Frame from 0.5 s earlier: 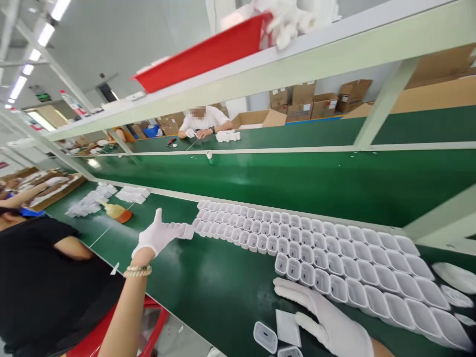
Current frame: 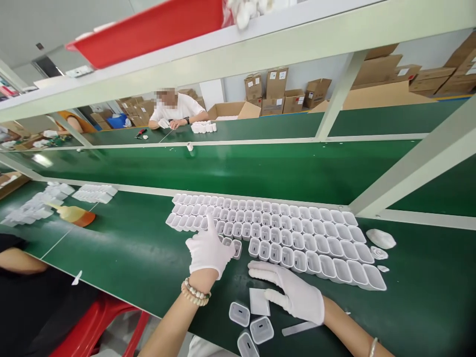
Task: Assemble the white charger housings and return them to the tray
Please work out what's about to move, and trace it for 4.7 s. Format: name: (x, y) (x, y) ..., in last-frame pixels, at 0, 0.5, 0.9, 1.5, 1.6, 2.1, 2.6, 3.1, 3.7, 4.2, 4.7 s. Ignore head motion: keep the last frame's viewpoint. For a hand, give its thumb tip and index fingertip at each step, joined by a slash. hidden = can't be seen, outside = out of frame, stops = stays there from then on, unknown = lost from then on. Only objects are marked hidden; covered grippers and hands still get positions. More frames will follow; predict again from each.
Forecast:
second bunch of white charger housings: (228, 246) (235, 244) (233, 245) (217, 244) stops
third bunch of white charger housings: (182, 198) (182, 198) (182, 198) (182, 198) (182, 198) (176, 199) (176, 198) (147, 205) (190, 235) (194, 235) (194, 235)
white charger housing: hidden hidden hidden hidden hidden hidden hidden (171, 224) (171, 224) (170, 224) (170, 239)
left hand: (232, 245)/(207, 218) (236, 243)/(211, 219) (240, 245)/(216, 220) (183, 221)/(166, 213) (182, 221)/(167, 212) (181, 199)/(175, 198) (183, 195)/(177, 192) (154, 204)/(139, 195) (200, 235)/(190, 220) (170, 223)/(160, 215) (167, 233)/(156, 225)
right hand: (263, 295)/(248, 278) (266, 296)/(250, 282) (273, 292)/(257, 282) stops

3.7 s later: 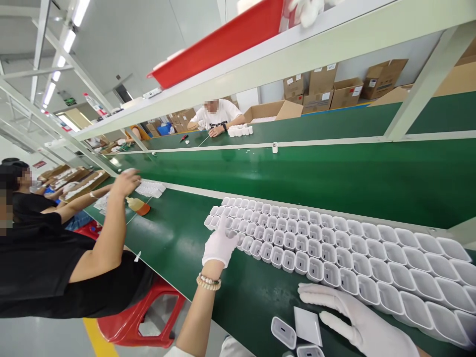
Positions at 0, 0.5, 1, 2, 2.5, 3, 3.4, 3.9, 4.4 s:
white charger housing: (209, 222) (208, 222) (207, 236) (205, 216) (215, 233) stops
left hand: (235, 237)/(226, 220) (208, 221)/(199, 212) (205, 231)/(195, 222) (208, 214)/(203, 219) (214, 232)/(210, 241) (194, 224)/(201, 221) (202, 223)/(206, 216) (193, 223)/(206, 221) (252, 254)/(255, 257)

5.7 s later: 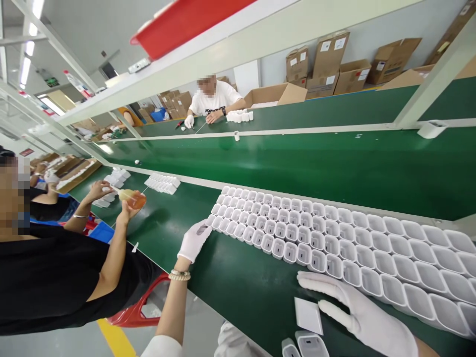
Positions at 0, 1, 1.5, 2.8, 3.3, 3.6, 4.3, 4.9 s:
left hand: (212, 228)/(210, 222) (215, 231)/(234, 246) (227, 241)/(248, 251) (257, 254)/(278, 266) (263, 258)/(282, 273) (269, 266)/(288, 278) (279, 274)/(295, 264) (280, 269)/(294, 278)
right hand: (315, 305)/(298, 283) (311, 300)/(295, 276) (309, 300)/(293, 272) (307, 301)/(291, 274) (309, 302)/(291, 273) (307, 302)/(291, 272) (323, 316)/(300, 281) (324, 307)/(303, 270)

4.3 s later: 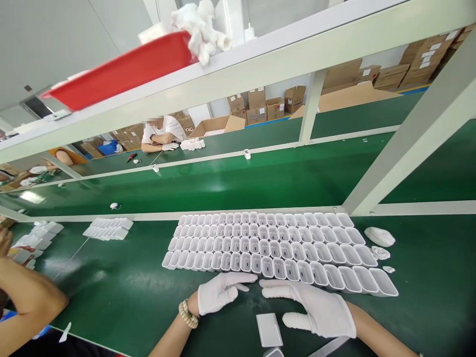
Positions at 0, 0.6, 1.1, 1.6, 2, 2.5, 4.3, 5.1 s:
white charger housing: (273, 353) (273, 353) (273, 353) (273, 353) hidden hidden hidden outside
left hand: (239, 296)/(256, 279) (239, 290)/(257, 294) (242, 294)/(258, 291) (242, 293)/(258, 290) stops
right hand: (284, 324)/(262, 295) (284, 314)/(264, 282) (318, 328)/(291, 300) (322, 321)/(296, 298) (374, 325)/(342, 307) (372, 306)/(348, 294) (277, 308)/(258, 285) outside/(262, 337)

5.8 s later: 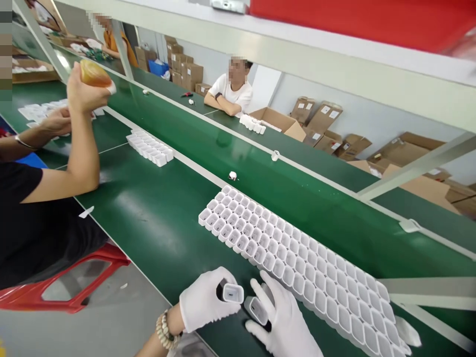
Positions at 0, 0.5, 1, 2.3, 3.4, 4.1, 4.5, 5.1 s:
white charger housing: (233, 294) (218, 266) (216, 265) (278, 301) (276, 303) (273, 300) (281, 306) (282, 306)
charger circuit board with white top: (234, 176) (234, 176) hidden (346, 310) (323, 308) (312, 301) (322, 302) (322, 304)
left hand: (236, 308)/(233, 296) (229, 285)/(222, 252) (227, 282)/(222, 259) (296, 328)/(301, 276) (297, 326)/(292, 281) (290, 325)/(285, 270) (292, 315)/(291, 278) (296, 310)/(288, 282)
right hand: (252, 324)/(253, 285) (244, 186)/(244, 179) unknown

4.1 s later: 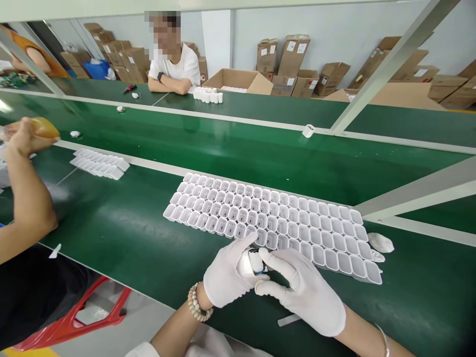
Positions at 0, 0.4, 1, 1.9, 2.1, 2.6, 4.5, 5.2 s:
white charger housing: (249, 265) (255, 268) (250, 270) (248, 277) (246, 276) (251, 283) (256, 288) (254, 283)
charger circuit board with white top: (257, 262) (262, 260) (256, 264) (251, 278) (244, 276) (258, 281) (261, 288) (254, 282)
left hand: (267, 280)/(256, 235) (268, 272)/(260, 241) (264, 269)/(253, 246) (270, 304)/(257, 246) (268, 320)/(267, 250) (261, 317)/(270, 293) (266, 289)/(271, 289) (262, 283)/(274, 253)
right hand: (261, 279)/(257, 263) (263, 274)/(263, 263) (260, 276)/(254, 261) (256, 300)/(247, 275) (261, 299)/(251, 265) (268, 275)/(256, 273) (269, 280)/(252, 273) (272, 274)/(254, 251)

